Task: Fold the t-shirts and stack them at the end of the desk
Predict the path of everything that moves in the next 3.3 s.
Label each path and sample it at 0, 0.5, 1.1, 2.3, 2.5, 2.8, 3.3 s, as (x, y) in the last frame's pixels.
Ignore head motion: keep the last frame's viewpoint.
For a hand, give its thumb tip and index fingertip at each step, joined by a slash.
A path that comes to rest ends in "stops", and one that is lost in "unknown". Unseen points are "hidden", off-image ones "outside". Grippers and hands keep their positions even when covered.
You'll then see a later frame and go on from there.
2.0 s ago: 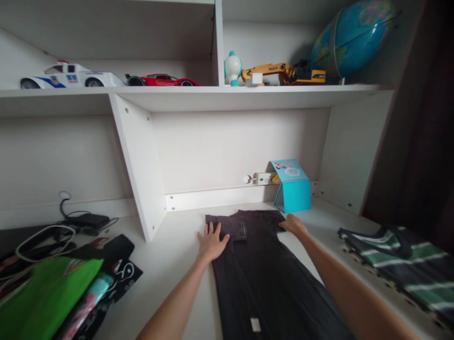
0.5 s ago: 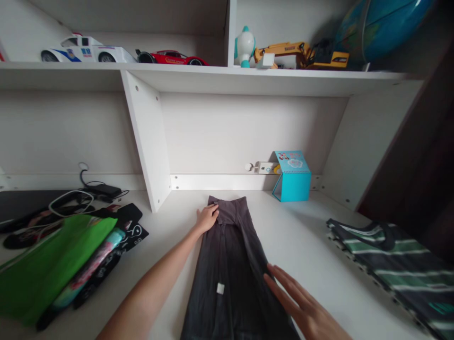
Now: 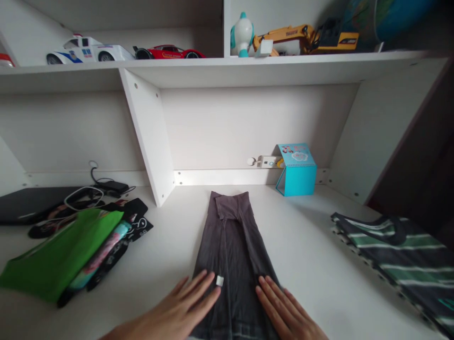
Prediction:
dark gray t-shirt with tan print: (233, 264) (235, 277) (238, 239) (252, 244) (253, 244) (255, 251) (253, 248)
left hand: (204, 337)/(222, 283) (194, 297)/(207, 300) (215, 210)/(215, 208) (250, 283)/(256, 273) (231, 249)/(237, 245) (230, 225)/(229, 212) (224, 235)/(218, 231)

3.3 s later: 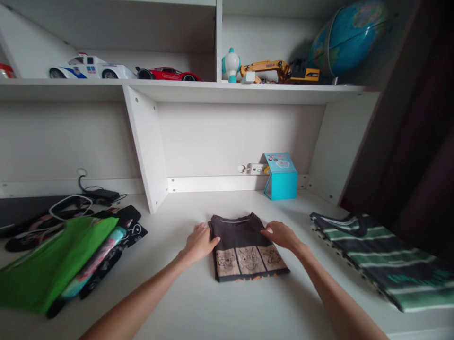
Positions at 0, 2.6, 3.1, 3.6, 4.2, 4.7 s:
dark gray t-shirt with tan print: (245, 249) (366, 244) stops
black t-shirt with white lettering: (131, 230) (124, 218) (117, 219) (197, 188) (221, 248) (218, 275)
left hand: (218, 237)/(212, 234) (158, 228)/(151, 230) (151, 221)/(140, 228) (182, 187)/(174, 191) (205, 270)/(217, 256) (171, 274)/(176, 260)
right hand: (262, 232)/(265, 232) (249, 239)/(248, 242) (251, 240)/(248, 241) (253, 237)/(249, 233) (250, 264)/(238, 248) (288, 278)/(283, 266)

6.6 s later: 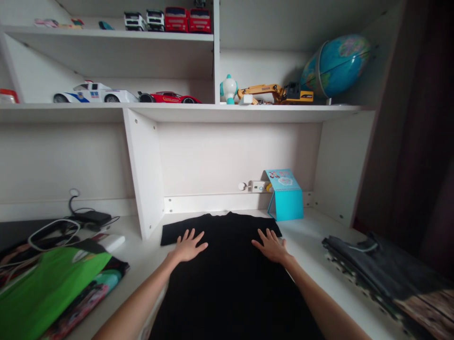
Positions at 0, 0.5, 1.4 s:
black t-shirt with white lettering: (228, 276) (226, 289) (231, 295)
right hand: (254, 240)/(261, 230) (232, 267)/(235, 246) (260, 284)/(259, 258)

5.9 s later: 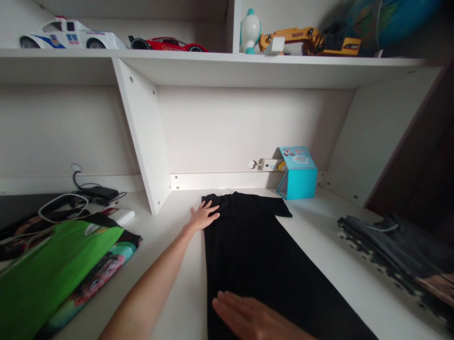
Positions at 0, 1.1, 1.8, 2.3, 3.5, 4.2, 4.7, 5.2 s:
black t-shirt with white lettering: (259, 264) (251, 251) (255, 260) (257, 259) (247, 272) (243, 267) (242, 265) (247, 267)
left hand: (219, 213)/(219, 206) (220, 212)/(212, 202) (220, 214)/(212, 202) (220, 214)/(212, 203) (220, 211)/(218, 205) (227, 199)/(225, 199) (227, 197)/(223, 192) (257, 210)/(248, 200)
right hand: (233, 332)/(217, 298) (228, 200)/(231, 196) (278, 200)/(282, 197) (281, 204)/(285, 203) (295, 285)/(292, 270) (286, 329)/(284, 292) unknown

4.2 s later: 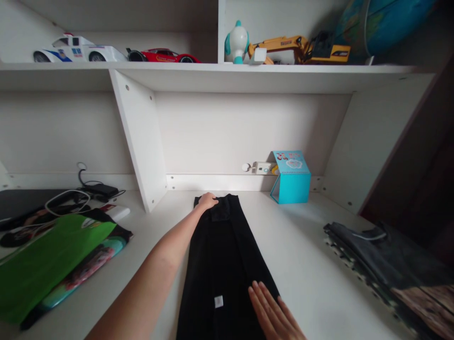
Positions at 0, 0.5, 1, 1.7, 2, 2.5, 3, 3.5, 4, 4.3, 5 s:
black t-shirt with white lettering: (223, 266) (222, 264) (223, 266) (224, 270) (225, 272) (223, 280) (227, 295) (230, 254) (231, 244) (233, 203) (241, 254)
left hand: (218, 201)/(216, 200) (218, 199)/(215, 194) (244, 212)/(238, 203) outside/(215, 324) outside/(214, 324) outside/(214, 339) (188, 273)/(205, 266) (206, 218)/(209, 216) (207, 209)/(209, 204) (197, 201)/(207, 195) (211, 256)/(216, 257)

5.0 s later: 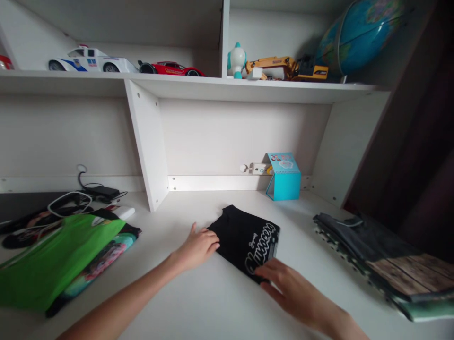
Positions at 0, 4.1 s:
black t-shirt with white lettering: (245, 241) (372, 252)
bright green t-shirt: (55, 259) (223, 214)
left hand: (219, 244)/(223, 246) (186, 245)/(187, 233)
right hand: (266, 282)/(255, 278) (262, 242)/(259, 219)

